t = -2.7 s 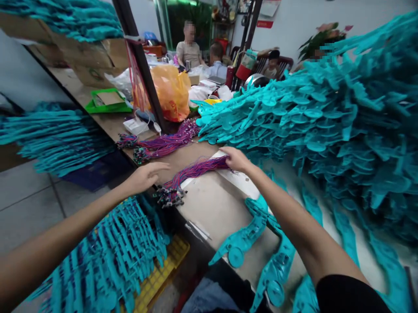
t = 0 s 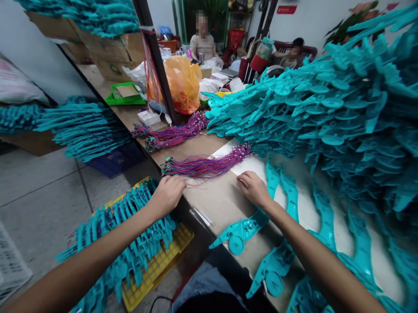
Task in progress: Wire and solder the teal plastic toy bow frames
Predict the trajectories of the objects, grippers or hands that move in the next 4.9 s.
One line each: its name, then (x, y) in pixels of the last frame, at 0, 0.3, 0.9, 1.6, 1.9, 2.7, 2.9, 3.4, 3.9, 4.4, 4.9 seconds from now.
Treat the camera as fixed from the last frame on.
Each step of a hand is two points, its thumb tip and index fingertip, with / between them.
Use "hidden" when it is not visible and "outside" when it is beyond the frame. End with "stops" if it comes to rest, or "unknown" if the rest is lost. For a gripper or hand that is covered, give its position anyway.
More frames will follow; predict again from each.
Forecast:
thin red and blue wire lead: (195, 183) (199, 191) (212, 201) (221, 190) (225, 161) (233, 138) (229, 138) (228, 140) (231, 136) (235, 142) (233, 119)
left hand: (182, 188)/(186, 186) (194, 189)/(196, 191) (195, 198)/(194, 197) (210, 198)/(207, 181) (202, 162)/(203, 167) (213, 133)/(213, 142) (204, 126)/(205, 136) (209, 131)/(209, 138) (204, 125)/(209, 134) (214, 136)/(212, 144) (199, 93)/(206, 104)
right hand: (240, 180)/(236, 179) (210, 191)/(205, 185) (224, 203)/(223, 204) (232, 191)/(227, 189) (240, 161)/(239, 162) (244, 146)/(242, 145) (240, 149)/(239, 148) (243, 144)/(241, 145) (247, 151)/(246, 152) (250, 143)/(249, 149) (245, 133)/(249, 134)

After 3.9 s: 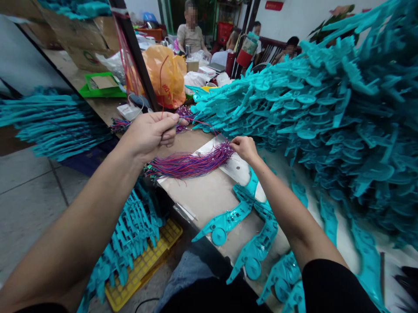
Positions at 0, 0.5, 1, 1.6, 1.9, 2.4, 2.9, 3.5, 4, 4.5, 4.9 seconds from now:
thin red and blue wire lead: (206, 127) (208, 132) (203, 109) (197, 67) (222, 39) (235, 186) (244, 214) (235, 206) (229, 214) stops
left hand: (180, 116)/(185, 125) (191, 127)/(189, 136) (171, 80)/(178, 92) (164, 20)/(176, 42) outside/(212, 33) (193, 197)/(200, 195) (222, 236)/(228, 233) (215, 229)/(217, 224) (172, 181)/(173, 174) (167, 161)/(167, 161) (166, 168)/(169, 159)
right hand: (231, 144)/(230, 145) (234, 137)/(233, 142) (227, 126)/(232, 127) (238, 127)/(240, 124) (209, 136)/(212, 104) (279, 169)/(274, 168) (266, 181)/(262, 181) (255, 164)/(247, 164) (242, 165)/(237, 164) (216, 157)/(211, 151) (180, 170)/(183, 172)

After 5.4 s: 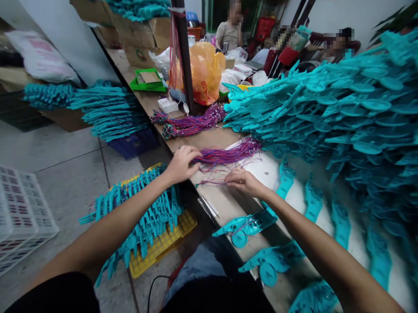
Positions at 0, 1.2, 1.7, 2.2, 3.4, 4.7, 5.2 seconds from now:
thin red and blue wire lead: (214, 181) (223, 193) (228, 196) (228, 187) (269, 105) (284, 259) (284, 259)
thin red and blue wire lead: hidden hidden hidden (238, 212) (238, 212) (238, 212) (238, 190)
left hand: (200, 166)/(202, 159) (217, 204)/(221, 202) (217, 197)/(221, 189) (217, 174)/(216, 178) (256, 103)/(245, 112) (263, 275)/(268, 256) (223, 181)/(220, 184)
right hand: (226, 184)/(223, 186) (226, 194)/(222, 182) (242, 195)/(237, 195) (238, 208)/(232, 206) (279, 118)/(272, 124) (312, 198)/(301, 196) (258, 187)/(260, 163)

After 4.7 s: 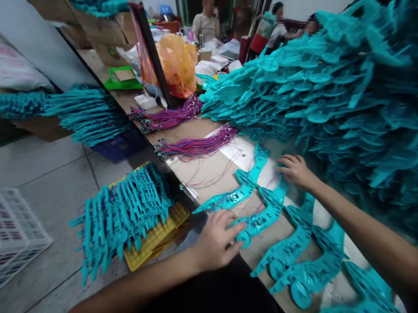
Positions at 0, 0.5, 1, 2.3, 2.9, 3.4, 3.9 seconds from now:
thin red and blue wire lead: (210, 183) (209, 163) (205, 127) (201, 103) (205, 75) (219, 108) (276, 146)
left hand: (236, 233)/(240, 218) (196, 157)/(194, 161) (202, 114)/(198, 117) (186, 102)/(179, 106) (162, 54)/(158, 58) (197, 93)/(192, 94) unknown
right hand: (285, 170)/(277, 169) (230, 161)/(231, 140) (205, 138)/(203, 138) (225, 104)/(229, 109) (244, 119)/(249, 118) (236, 126)/(242, 127) (332, 168)/(320, 161)

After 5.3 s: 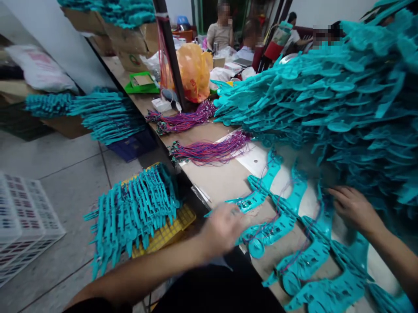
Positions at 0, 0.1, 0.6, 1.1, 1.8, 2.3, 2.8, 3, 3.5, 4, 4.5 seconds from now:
thin red and blue wire lead: hidden hidden hidden (211, 146) (215, 149) (226, 131) (225, 137) (225, 138) (226, 134) (222, 122) (214, 103)
left hand: (239, 225)/(243, 214) (210, 180)/(212, 175) (200, 152)/(200, 154) (206, 148)/(203, 153) (199, 158)/(194, 164) (223, 128)/(223, 133) (220, 139)/(217, 147) (218, 141)/(216, 148) (218, 140)/(217, 147) (217, 132)/(215, 139) (195, 81)/(196, 93)
right hand: (332, 199)/(320, 192) (332, 194)/(321, 187) (266, 165)/(260, 164) (216, 145)/(213, 146) (233, 133)/(231, 134) (232, 139)/(232, 141) (235, 126)/(237, 134) (236, 124)/(240, 131) (230, 119)/(235, 125) (232, 108)/(234, 114) (232, 117)/(236, 123)

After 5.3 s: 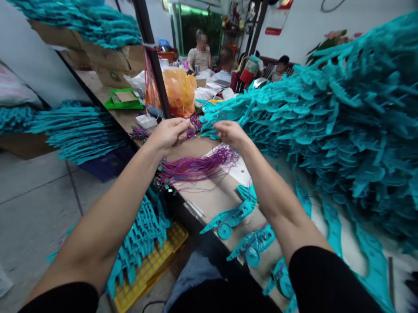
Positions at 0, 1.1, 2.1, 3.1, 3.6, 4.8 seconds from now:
thin red and blue wire lead: (202, 124) (200, 121) (226, 134) (228, 154) (229, 152) (254, 156)
left hand: (192, 122)/(191, 131) (179, 114)/(177, 123) (228, 158)/(229, 158) (229, 157)/(230, 157) (233, 155)/(230, 158) (211, 158)/(216, 155)
right hand: (210, 126)/(213, 131) (221, 119)/(225, 122) (241, 125)/(243, 129) (229, 157)/(229, 160) (232, 156)/(231, 160) (302, 171)/(296, 168)

